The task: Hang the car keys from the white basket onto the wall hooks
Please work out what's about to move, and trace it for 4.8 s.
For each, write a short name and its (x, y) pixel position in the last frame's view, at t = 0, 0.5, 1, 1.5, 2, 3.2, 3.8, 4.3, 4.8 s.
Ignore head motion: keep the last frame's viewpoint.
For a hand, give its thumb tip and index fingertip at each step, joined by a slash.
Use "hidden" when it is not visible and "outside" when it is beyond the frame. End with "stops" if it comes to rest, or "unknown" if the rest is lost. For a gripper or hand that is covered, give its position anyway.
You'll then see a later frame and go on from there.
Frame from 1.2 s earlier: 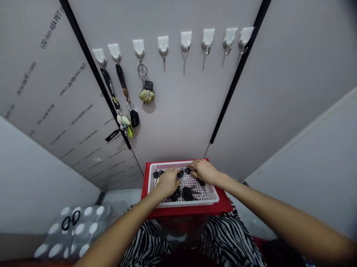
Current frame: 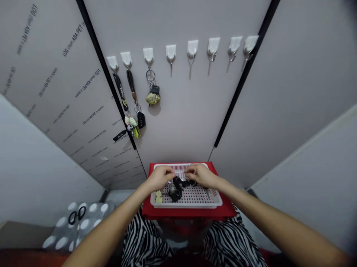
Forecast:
black keys with silver clip: hidden (169, 173) (169, 186) (170, 157) (173, 136) (171, 92) stops
round-headed black key bunch on rings: hidden hidden hidden hidden hidden (191, 187) (188, 184) (188, 161) (193, 131)
left hand: (175, 176)/(176, 180) (172, 162)/(174, 165) (168, 175)/(169, 176) (171, 149)/(169, 152) (178, 134)/(175, 137) (178, 181)/(179, 177) (177, 186)/(182, 179) (186, 167)/(185, 155) (187, 140)/(187, 130)
right hand: (188, 175)/(184, 176) (176, 167)/(175, 169) (186, 171)/(182, 173) (176, 160)/(174, 155) (175, 125)/(174, 127) (190, 183)/(187, 179) (194, 184)/(197, 186) (190, 160)/(190, 156) (194, 127)/(192, 125)

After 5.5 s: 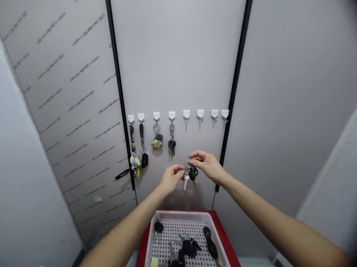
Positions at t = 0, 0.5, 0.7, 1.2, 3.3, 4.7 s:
round-headed black key bunch on rings: (191, 174) (186, 171) (177, 170) (181, 169) (186, 137) (186, 137)
bunch of several black and silver keys: (177, 260) (177, 260) hidden hidden (180, 259) (184, 205)
left hand: (185, 172)/(188, 172) (181, 167)/(179, 164) (178, 161)/(176, 157) (181, 151)/(180, 147) outside/(179, 264) (185, 197)/(184, 197)
right hand: (190, 162)/(190, 159) (190, 161)/(190, 158) (190, 164)/(187, 161) (184, 158)/(181, 159) (197, 237)/(185, 227) (188, 206)/(186, 208)

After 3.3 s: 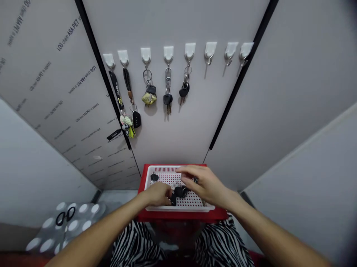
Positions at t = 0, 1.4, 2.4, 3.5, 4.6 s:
bunch of several black and silver keys: (172, 199) (178, 160) (205, 75) (204, 79) (204, 79)
bunch of black-headed keys: (181, 191) (181, 191) (181, 191) (182, 193) (229, 72)
left hand: (169, 204)/(172, 201) (180, 153)/(179, 153) (206, 81)/(206, 75) (180, 198)/(184, 190) (233, 97)/(234, 86)
right hand: (190, 185)/(178, 178) (183, 160)/(181, 163) unknown

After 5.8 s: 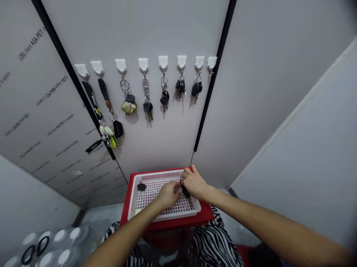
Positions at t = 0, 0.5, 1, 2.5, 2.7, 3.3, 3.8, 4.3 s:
black lanyard keychain with neon green tag: (105, 128) (105, 128) (105, 128) (105, 128) (105, 128) (95, 110) (69, 89) (73, 96)
black car fob with brown strap: (114, 118) (114, 118) (114, 118) (114, 118) (114, 118) (110, 109) (87, 87) (83, 100)
key bunch with yellow-green pouch: (129, 104) (129, 104) (129, 104) (129, 104) (129, 104) (130, 104) (130, 95) (129, 116)
dark car key with fob: (186, 191) (181, 183) (193, 150) (209, 80) stops
left hand: (177, 195)/(181, 190) (185, 183)/(184, 178) (190, 157)/(191, 152) (143, 91)/(110, 54) (146, 96)/(113, 59) (110, 115)/(85, 106) (68, 90)/(73, 84) (76, 75)/(80, 67)
right hand: (183, 185)/(184, 186) (186, 175)/(180, 178) (194, 140)/(194, 141) (169, 94)/(187, 53) (157, 94)/(179, 48) (123, 102)/(128, 90) (120, 68)/(116, 65) (117, 88)/(114, 90)

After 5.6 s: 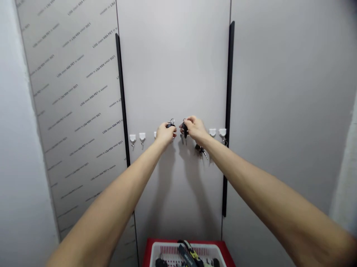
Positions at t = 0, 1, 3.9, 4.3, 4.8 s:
black lanyard keychain with neon green tag: (191, 254) (191, 254) outside outside outside
black car fob with brown strap: hidden hidden (183, 261) (171, 262) (171, 262)
bunch of several black and silver keys: (199, 149) (188, 181) hidden hidden hidden
left hand: (175, 131)/(175, 129) (176, 212)/(179, 207) outside/(184, 256) (178, 229)/(179, 237) (174, 177)/(182, 203)
right hand: (185, 123)/(184, 124) (197, 190)/(197, 197) (211, 255)/(204, 250) (204, 208)/(202, 226) (200, 183)/(199, 208)

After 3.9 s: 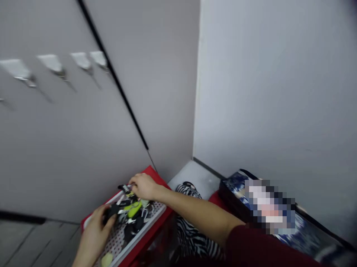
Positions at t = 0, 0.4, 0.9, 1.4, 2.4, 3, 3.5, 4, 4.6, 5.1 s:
black lanyard keychain with neon green tag: (133, 205) (122, 213) (122, 213) (122, 213) (115, 210) (43, 216) outside outside outside outside
black car fob with brown strap: (112, 212) (94, 228) (94, 228) (94, 228) hidden hidden hidden hidden hidden hidden
left hand: (116, 214)/(113, 207) (81, 205)/(90, 207) outside/(36, 193) (66, 190)/(86, 205) (96, 195)/(104, 189) outside unknown
right hand: (133, 188)/(129, 188) (111, 162)/(112, 179) (74, 144)/(82, 174) (94, 173)/(107, 188) (103, 198)/(101, 195) outside outside outside (112, 201)/(111, 200) (138, 218)/(132, 215)

